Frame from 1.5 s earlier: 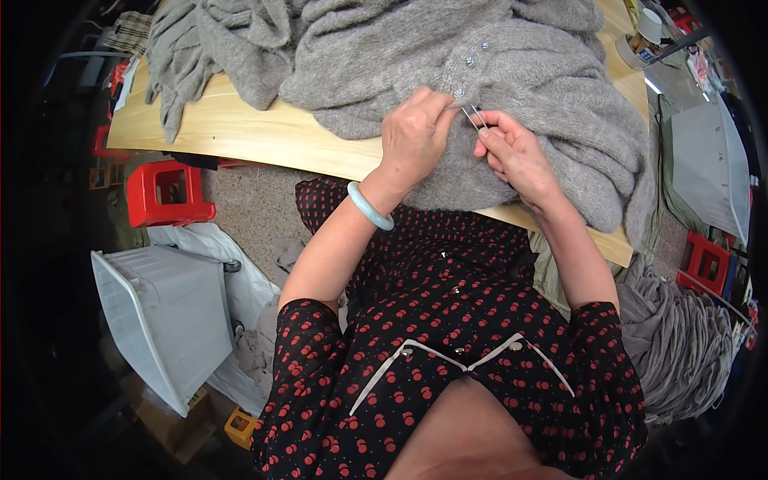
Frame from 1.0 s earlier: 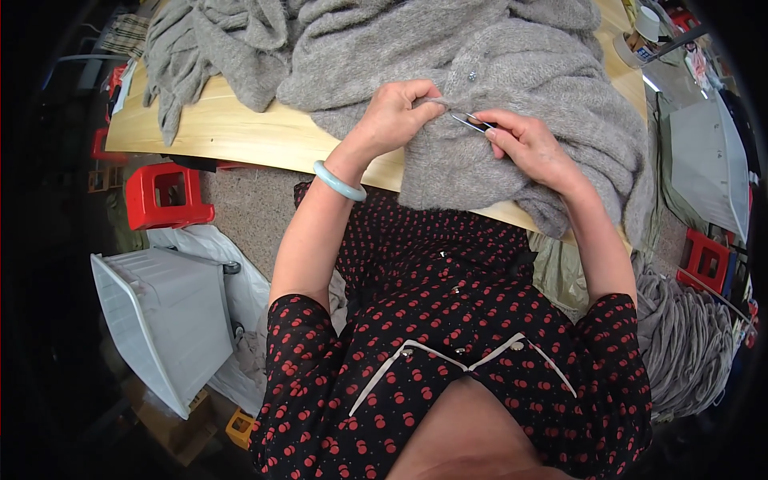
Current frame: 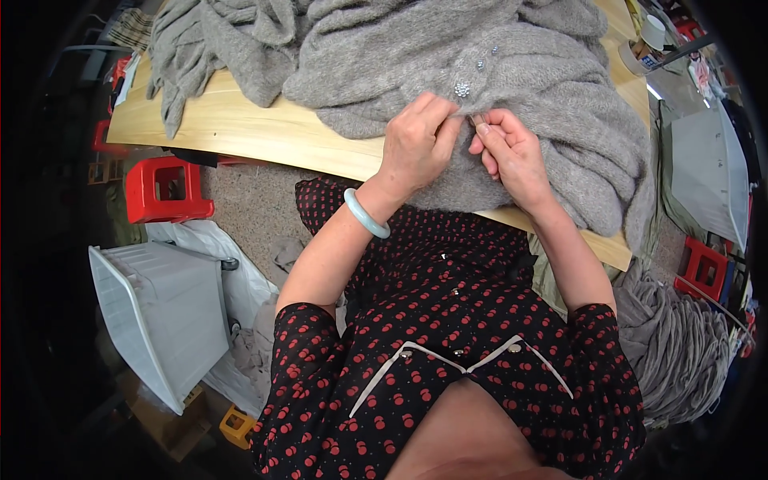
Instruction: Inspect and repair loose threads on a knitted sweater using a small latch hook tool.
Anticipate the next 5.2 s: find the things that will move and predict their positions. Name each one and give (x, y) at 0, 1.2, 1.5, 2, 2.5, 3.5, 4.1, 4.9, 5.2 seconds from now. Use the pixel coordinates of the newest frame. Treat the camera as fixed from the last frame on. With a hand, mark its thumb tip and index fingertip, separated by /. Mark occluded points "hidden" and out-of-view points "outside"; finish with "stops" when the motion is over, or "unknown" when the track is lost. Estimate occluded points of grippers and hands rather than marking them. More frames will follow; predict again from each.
small metal thread snips: (480, 127) (477, 124) (486, 123) (488, 117) stops
left hand: (455, 117)/(452, 113) (461, 93)/(455, 90) (464, 92)/(452, 87) (462, 103)/(458, 87) (445, 101)/(450, 90) (457, 94)/(452, 89) (453, 94)/(452, 93) (452, 92)/(450, 88) (466, 95)/(451, 87)
right hand: (479, 126)/(471, 127) (481, 131)/(474, 125) (494, 132)/(484, 129) (492, 123)/(484, 121) (489, 120)/(482, 119) (494, 118)/(483, 117) (491, 118)/(485, 120) (502, 120)/(497, 122) (497, 121)/(495, 125)

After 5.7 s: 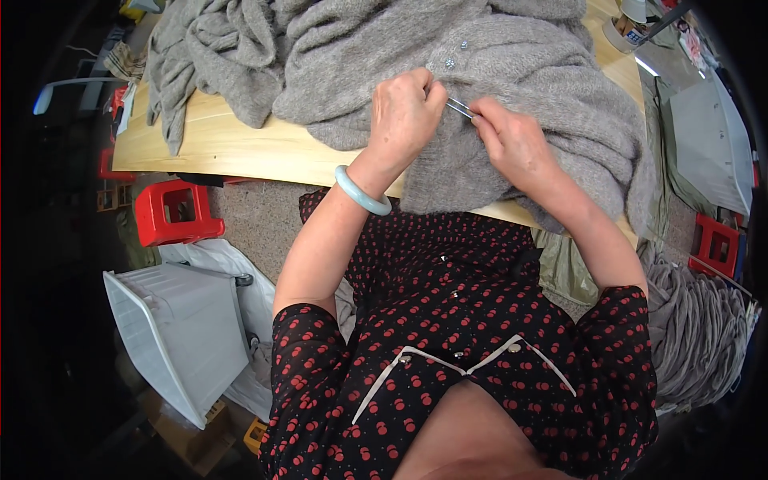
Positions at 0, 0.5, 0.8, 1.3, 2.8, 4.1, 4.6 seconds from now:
left hand: (436, 86)/(429, 96) (442, 83)/(435, 103) (448, 101)/(432, 105) (436, 112)/(438, 104) (437, 96)/(434, 96) (451, 97)/(441, 100) (442, 89)/(434, 90)

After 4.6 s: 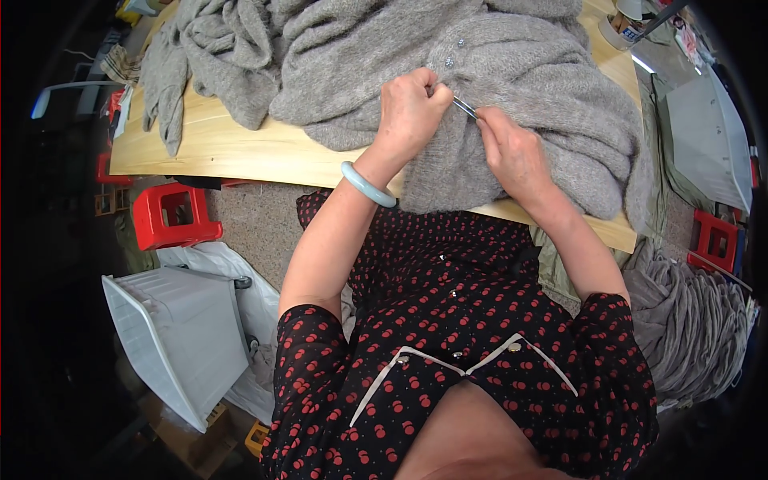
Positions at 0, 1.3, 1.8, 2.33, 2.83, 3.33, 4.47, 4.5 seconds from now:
small metal thread snips: (472, 112) (487, 124) (488, 126) (476, 116) (477, 114) (483, 106) (478, 108) (477, 109)
left hand: (438, 88)/(431, 89) (449, 114)/(441, 114) (443, 122)/(439, 117) (436, 101)/(426, 103) (432, 94)/(429, 97) (435, 102)/(434, 99) (446, 92)/(429, 95) (447, 91)/(430, 96)
right hand: (482, 126)/(481, 116) (500, 129)/(494, 135) (499, 129)/(495, 135) (485, 121)/(476, 127) (484, 116)/(478, 123) (493, 106)/(493, 113) (486, 109)/(491, 108) (486, 109)/(490, 107)

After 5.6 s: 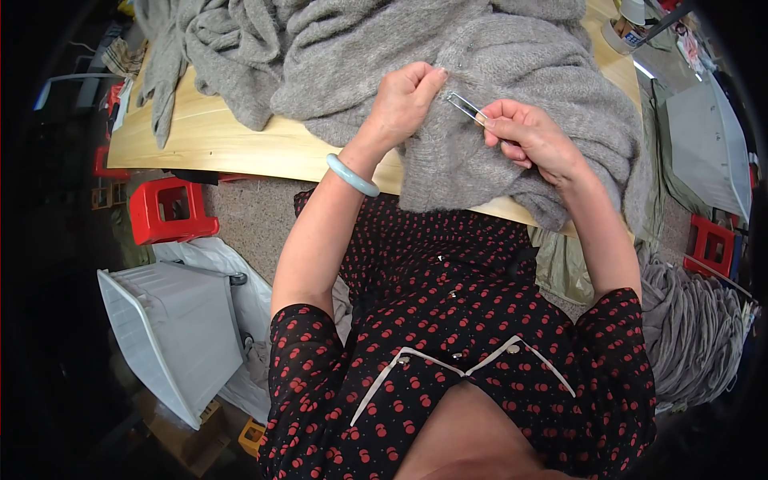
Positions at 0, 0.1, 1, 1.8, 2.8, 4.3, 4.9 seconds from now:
small metal thread snips: (478, 116) (476, 117) (491, 115) (494, 112) (479, 111) (479, 120) (485, 122)
left hand: (444, 76)/(435, 92) (446, 81)/(432, 95) (444, 101)/(435, 102) (448, 108)/(449, 105) (432, 99)/(432, 98) (448, 107)/(434, 111) (438, 111)/(442, 107)
right hand: (487, 123)/(480, 122) (485, 123)/(479, 123) (498, 119)/(488, 119) (501, 116)/(492, 118) (486, 121)/(476, 120) (487, 130)/(483, 124) (493, 126)/(488, 130)

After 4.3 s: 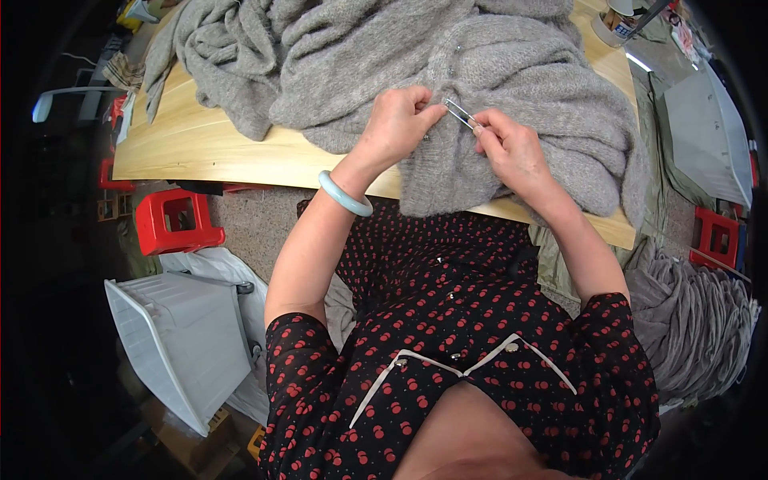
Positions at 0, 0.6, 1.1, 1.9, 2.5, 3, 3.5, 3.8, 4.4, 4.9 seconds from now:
small metal thread snips: (470, 121) (476, 123) (477, 120) (481, 116) (479, 117) (476, 117) (477, 118) (474, 106) (481, 110) (486, 103)
left hand: (440, 110)/(426, 115) (429, 114)/(433, 111) (438, 115)/(436, 105) (442, 107)/(441, 105) (437, 106)/(436, 103) (430, 101)/(427, 102) (449, 98)/(437, 98) (441, 83)/(433, 92) (443, 78)/(439, 93) (442, 95)/(443, 89)
right hand: (479, 131)/(475, 125) (484, 126)/(480, 131) (485, 127)/(479, 131) (491, 120)/(485, 125) (488, 119)/(482, 126) (482, 123)/(477, 122) (483, 127)/(482, 123) (484, 120)/(484, 110) (483, 117)/(481, 121) (489, 109)/(488, 114)

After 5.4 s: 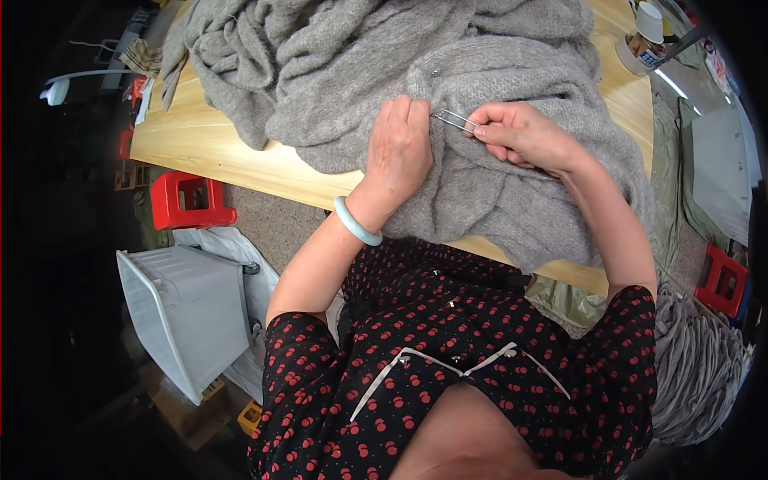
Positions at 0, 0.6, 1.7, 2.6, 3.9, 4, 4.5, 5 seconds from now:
small metal thread snips: (468, 125) (460, 145) (454, 156) (464, 162) (453, 152) (459, 157) (449, 155) (452, 162)
grey knitted sweater with buttons: (488, 134) (473, 136) (474, 152) (467, 152) stops
left hand: (419, 125)/(426, 114) (414, 126)/(417, 120) (419, 134)/(416, 135) (418, 145)/(422, 133) (408, 128)/(408, 130) (411, 132)/(411, 135) (408, 128)/(413, 123) (411, 129)/(415, 121)
right hand: (474, 134)/(470, 139) (466, 153)/(459, 158) (467, 173)/(464, 161) (463, 171)/(458, 160) (457, 160)/(452, 160) (463, 163)/(458, 163) (458, 164)/(451, 167) (455, 162)/(447, 167)

